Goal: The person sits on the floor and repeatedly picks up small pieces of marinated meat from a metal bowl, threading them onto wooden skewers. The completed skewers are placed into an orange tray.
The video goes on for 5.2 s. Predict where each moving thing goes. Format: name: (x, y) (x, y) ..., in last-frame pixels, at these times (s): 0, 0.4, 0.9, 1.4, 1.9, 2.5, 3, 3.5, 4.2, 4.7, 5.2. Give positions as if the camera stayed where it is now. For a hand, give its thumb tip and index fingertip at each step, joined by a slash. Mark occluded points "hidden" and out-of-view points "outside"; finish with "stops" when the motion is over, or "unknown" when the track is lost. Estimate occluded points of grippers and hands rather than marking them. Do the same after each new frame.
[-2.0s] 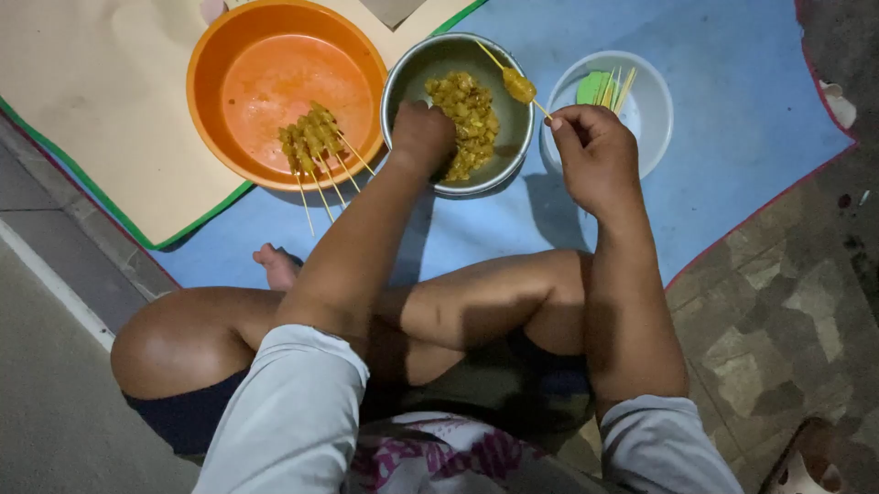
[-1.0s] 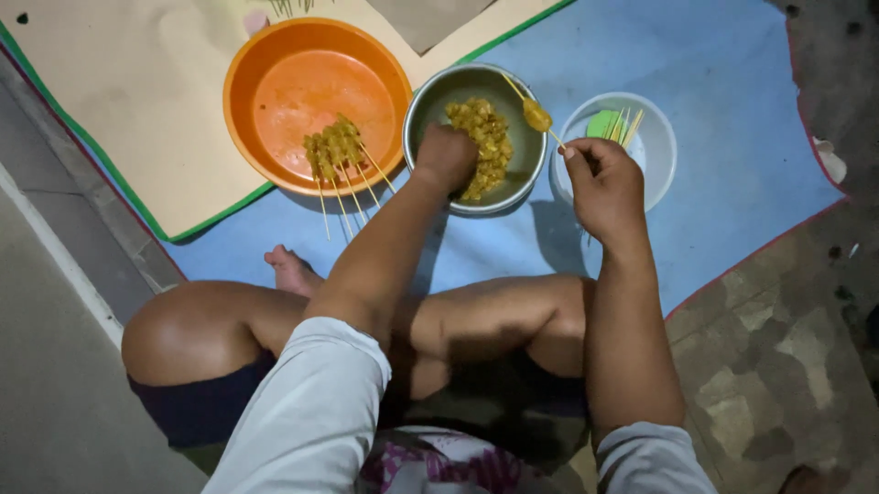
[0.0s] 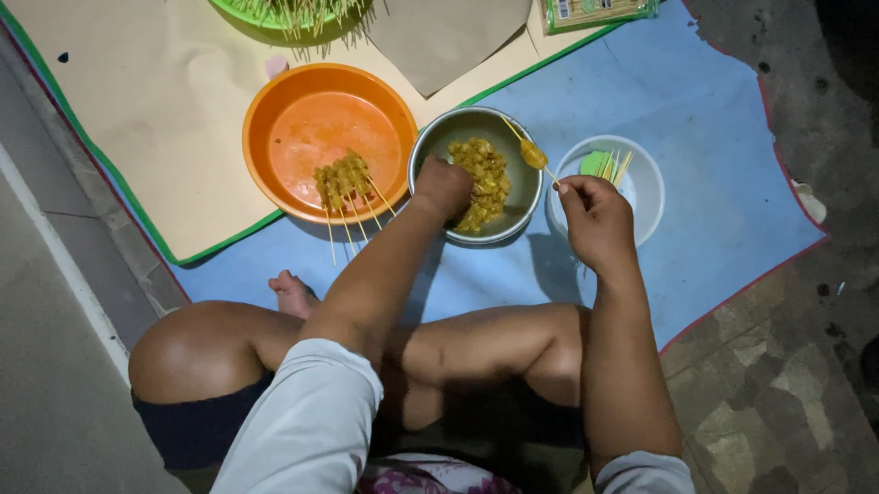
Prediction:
wooden skewer with meat: (533, 154) (540, 152) (532, 155) (500, 160) (499, 153) (525, 148) (534, 149) (531, 149) (524, 148) (521, 153) (515, 156)
marinated meat piece: hidden hidden (414, 160) (388, 160) (424, 181) hidden hidden hidden (446, 167) (437, 175) (426, 185)
left hand: (464, 190)/(454, 193) (477, 172)/(469, 165) (402, 175)/(402, 144) (397, 171)/(380, 131) (427, 192)/(427, 172) (449, 189)/(453, 177) (467, 196)/(457, 180) (458, 210)/(458, 182) (452, 180)/(461, 151) (440, 211)/(434, 208) (429, 205)/(426, 176)
right hand: (569, 184)/(556, 184) (574, 186)/(563, 185) (565, 190)/(558, 187) (537, 192)/(531, 190) (534, 188)/(530, 186) (557, 184)/(548, 181) (565, 187)/(555, 183) (564, 186)/(553, 182) (556, 185)/(547, 183) stops

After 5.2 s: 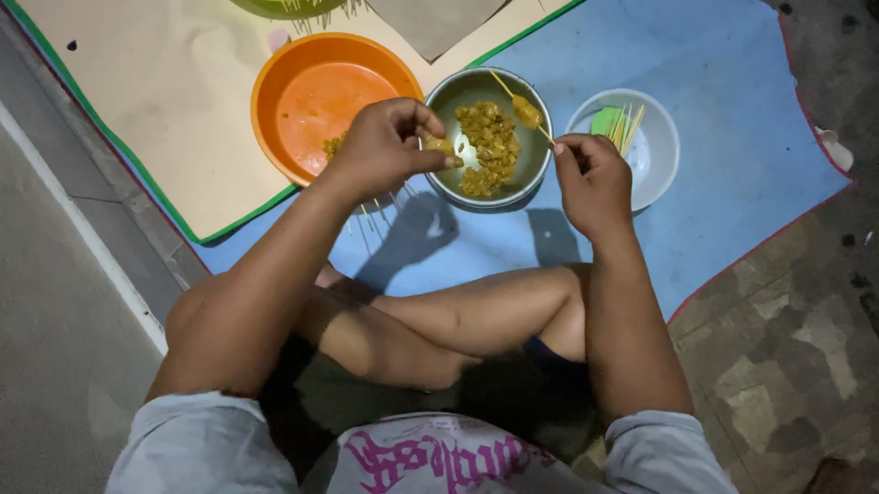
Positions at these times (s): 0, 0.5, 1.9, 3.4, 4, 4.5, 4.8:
wooden skewer with meat: (526, 111) (482, 128) (527, 102) (417, 160) stops
marinated meat piece: (438, 144) (372, 109) (448, 111) (347, 106) stops
left hand: (442, 164)/(438, 135) (373, 120)/(376, 119) (457, 127)/(457, 123) (352, 116)/(355, 113) stops
right hand: (566, 142)/(555, 142) (519, 159)/(515, 158) (552, 148)/(543, 144) (452, 193)/(447, 184) stops

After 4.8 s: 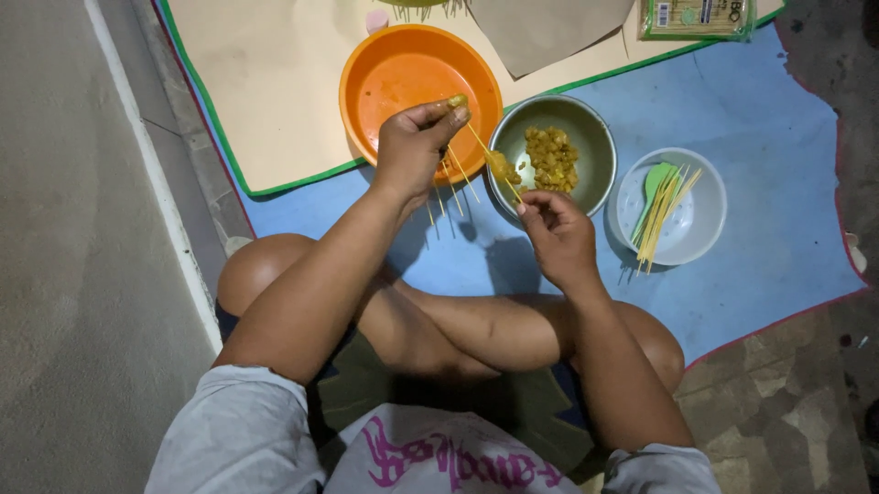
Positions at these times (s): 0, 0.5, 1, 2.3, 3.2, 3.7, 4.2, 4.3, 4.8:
marinated meat piece: (457, 103) (461, 107) (465, 114) (467, 120) (464, 117) (466, 116) (468, 118) (469, 117) (469, 125)
left hand: (471, 107)/(463, 105) (476, 109)/(468, 107) (475, 117)/(468, 116) (456, 99)/(462, 119) (468, 111)/(464, 116) (481, 112)/(472, 117) (484, 115)/(475, 120) (486, 116)/(477, 121) (462, 108)/(466, 119)
right hand: (523, 207)/(523, 197) (524, 207)/(519, 201) (523, 208)/(519, 204) (521, 210)/(512, 208) (517, 214)/(508, 210) stops

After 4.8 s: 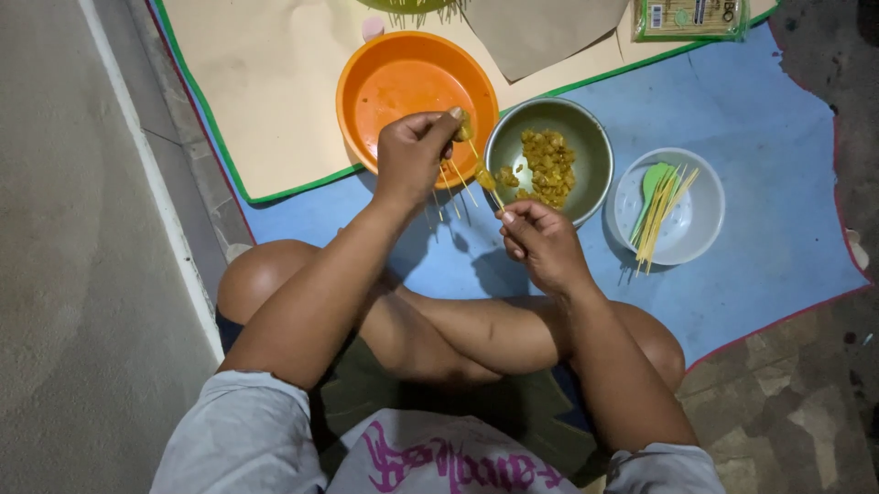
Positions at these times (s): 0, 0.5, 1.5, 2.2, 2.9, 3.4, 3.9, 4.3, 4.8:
marinated meat piece: (463, 128) (464, 128) (467, 126) (469, 131) (477, 137) (482, 139) (484, 142) (481, 137) (476, 135)
left hand: (456, 111)/(459, 123) (461, 117)/(461, 120) (470, 125)/(471, 132) (469, 129)/(471, 141) (476, 140)/(481, 141) (489, 142)/(485, 138) (493, 149)/(488, 141) (477, 137)/(479, 130) (484, 146)/(477, 139)

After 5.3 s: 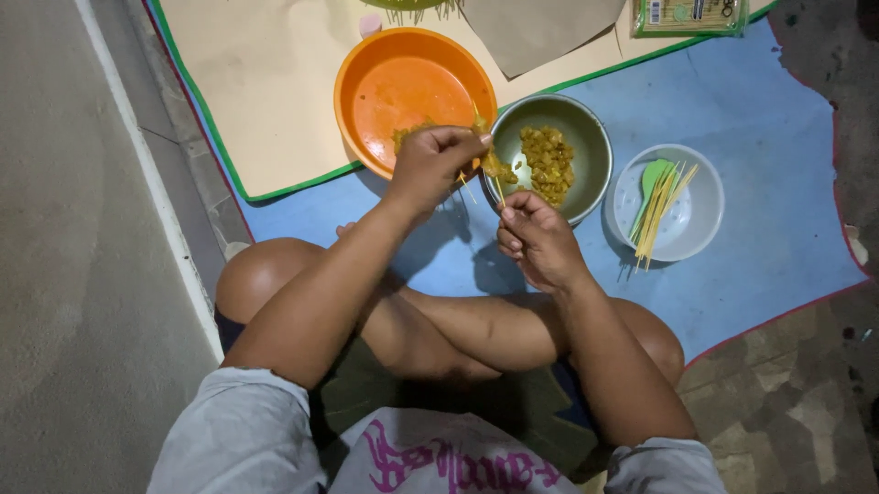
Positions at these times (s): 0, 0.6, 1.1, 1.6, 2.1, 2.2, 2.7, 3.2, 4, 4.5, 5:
wooden skewer with meat: (490, 161) (493, 157) (494, 153) (547, 141) (612, 136) (621, 137) (623, 129) stops
marinated meat piece: (481, 130) (485, 130) (487, 127) (538, 111) (598, 111) (605, 111) (609, 102) (612, 98) stops
left hand: (490, 141)/(485, 149) (480, 148)/(487, 143) (503, 169)/(487, 146) (487, 152)/(488, 139) (493, 160)/(496, 139) (499, 171)/(505, 143) (522, 186)/(516, 174) (526, 185)/(511, 172) (518, 166)/(514, 163) (522, 151)/(517, 141) (530, 152)/(517, 145)
right hand: (505, 210)/(502, 203) (507, 209)/(506, 202) (509, 207)/(508, 199) (562, 192)/(563, 183) (639, 182)/(638, 173) (646, 181)/(646, 173) (648, 172)/(643, 166) (649, 169)/(645, 163) stops

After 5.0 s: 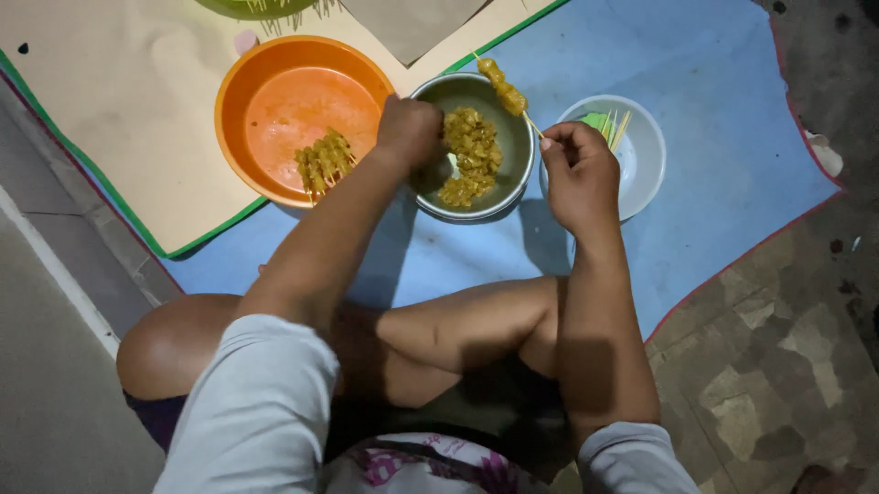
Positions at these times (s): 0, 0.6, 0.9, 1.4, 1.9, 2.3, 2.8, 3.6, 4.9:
wooden skewer with meat: (511, 97) (462, 130) (410, 166) (399, 168) (396, 171) (392, 176) (391, 181) (396, 190) (395, 207)
marinated meat piece: (490, 70) (435, 107) (386, 148) (378, 152) (374, 156) (368, 165) (366, 172) (374, 188) (375, 204)
marinated meat piece: hidden (338, 150) (316, 145) (307, 141) (312, 145) (309, 156) (316, 164) (328, 184) (340, 208)
left hand: (444, 140)/(429, 136) (346, 163)/(340, 140) (326, 152)/(323, 143) (307, 142)/(311, 137) (316, 154)/(317, 144) (305, 165)/(311, 158) (310, 172)/(317, 172) (321, 190)/(323, 196) (330, 206)/(331, 210)
right hand: (552, 139)/(545, 137) (504, 171)/(500, 162) (453, 198)/(449, 190) (442, 201)/(438, 192) (443, 197)/(438, 192) (443, 196)/(436, 191) (439, 198)/(436, 193) (442, 203)/(441, 194) (444, 202)/(436, 202)

